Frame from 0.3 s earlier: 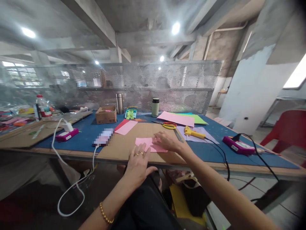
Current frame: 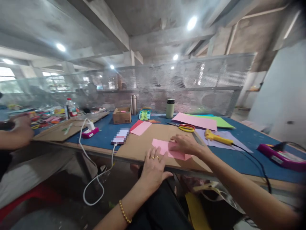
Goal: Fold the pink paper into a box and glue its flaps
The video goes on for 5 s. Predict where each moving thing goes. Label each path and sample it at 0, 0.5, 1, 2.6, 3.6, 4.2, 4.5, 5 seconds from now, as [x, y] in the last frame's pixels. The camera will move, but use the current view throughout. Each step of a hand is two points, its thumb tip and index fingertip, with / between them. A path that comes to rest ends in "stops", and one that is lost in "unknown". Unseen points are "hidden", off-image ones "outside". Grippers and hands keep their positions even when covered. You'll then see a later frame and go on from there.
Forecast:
creased pink paper sheet: [171, 149] [170, 131] [168, 131] [167, 128] [170, 131] [169, 145] [165, 158] [171, 154]
left hand: [172, 174]/[167, 152] [168, 134]/[165, 128] [165, 122]/[166, 125] [153, 122]/[152, 122] [157, 123]/[155, 126] [161, 127]/[160, 129] [164, 137]/[164, 133] [149, 141]/[141, 130]
right hand: [171, 147]/[170, 142] [170, 126]/[172, 128] [165, 124]/[170, 127] [180, 120]/[180, 127] [182, 119]/[187, 127] [193, 111]/[182, 118] [173, 140]/[172, 140] unknown

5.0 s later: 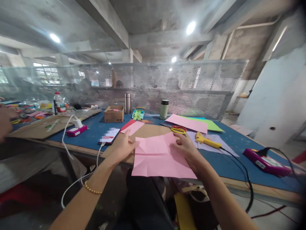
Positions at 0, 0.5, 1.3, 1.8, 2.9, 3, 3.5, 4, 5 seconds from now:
creased pink paper sheet: [160, 157] [157, 156] [154, 164] [159, 166] [157, 168] [160, 168] [164, 168] [165, 167] [167, 165]
left hand: [139, 142]/[132, 130] [142, 149]/[139, 132] [140, 149]/[141, 136] [141, 138]/[144, 140] [141, 155]/[142, 148] [143, 154]/[144, 148] [149, 155]/[149, 155] [150, 153]/[151, 151] [154, 152]/[150, 151]

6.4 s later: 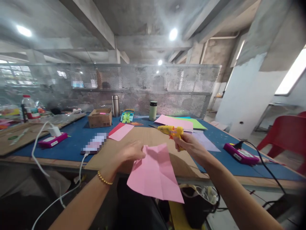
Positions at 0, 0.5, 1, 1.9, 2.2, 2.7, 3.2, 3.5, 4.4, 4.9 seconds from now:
yellow hot glue gun: [174, 132] [163, 143] [157, 143] [158, 143] stops
left hand: [141, 156]/[139, 158] [136, 152]/[137, 154] stops
right hand: [172, 136]/[175, 143] [163, 148]/[165, 152] [159, 148]/[163, 151] [160, 147]/[162, 150] [160, 147]/[160, 149] [160, 147]/[160, 149] [159, 147]/[159, 147] [161, 146]/[163, 149] [160, 146]/[159, 147] [160, 146]/[159, 147]

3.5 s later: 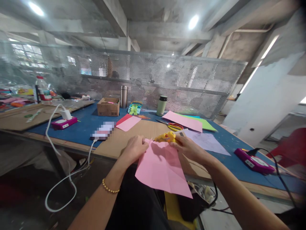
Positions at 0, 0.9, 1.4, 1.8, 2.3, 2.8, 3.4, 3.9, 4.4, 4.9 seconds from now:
yellow hot glue gun: [168, 137] [167, 137] [169, 137] [172, 138] [205, 131] [212, 127] [209, 128] stops
left hand: [143, 145]/[144, 148] [142, 145]/[144, 148] [143, 145]/[143, 148] [143, 145]/[144, 148] [145, 144]/[145, 149] [145, 145]/[146, 147] [152, 147]/[152, 145] [152, 146]/[154, 144] [152, 146]/[155, 145] [152, 146]/[154, 146]
right hand: [170, 142]/[171, 146] [169, 142]/[167, 143] [169, 142]/[167, 142] [173, 144]/[171, 146] [206, 132]/[199, 139] [211, 130]/[205, 132] [209, 130]/[202, 132] [210, 131]/[203, 133] stops

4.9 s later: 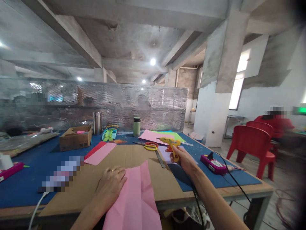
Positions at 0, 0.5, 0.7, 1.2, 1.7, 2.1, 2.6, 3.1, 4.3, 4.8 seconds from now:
yellow hot glue gun: [172, 144] [166, 145] [151, 149] [139, 155] [137, 158] stops
left hand: [125, 176]/[127, 175] [122, 174]/[124, 171] [122, 174]/[124, 172] [121, 172]/[123, 172] [115, 173]/[122, 171] stops
right hand: [172, 146]/[168, 150] [167, 147]/[163, 152] [155, 152]/[152, 159] [141, 161]/[142, 163] [140, 163]/[141, 167] [139, 163]/[140, 166] stops

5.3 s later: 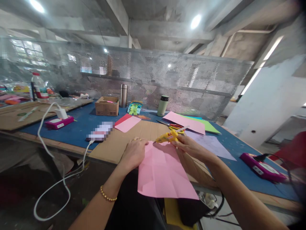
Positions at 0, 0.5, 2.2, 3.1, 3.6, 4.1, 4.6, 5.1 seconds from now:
creased pink paper sheet: [162, 170] [162, 170] [161, 171] [162, 171] [155, 172] stops
yellow hot glue gun: [171, 137] [171, 136] [215, 145] [213, 148] stops
left hand: [143, 144]/[149, 144] [143, 145]/[149, 144] [144, 146]/[149, 145] [154, 150]/[149, 145] [150, 148]/[150, 146] [150, 148]/[150, 145] [151, 148]/[155, 147] [150, 148]/[155, 147]
right hand: [171, 140]/[168, 143] [171, 140]/[167, 141] [218, 151]/[216, 149] [164, 150]/[166, 142] [159, 153]/[160, 154] [161, 155]/[163, 157] [160, 153]/[162, 156] [159, 148]/[155, 150]

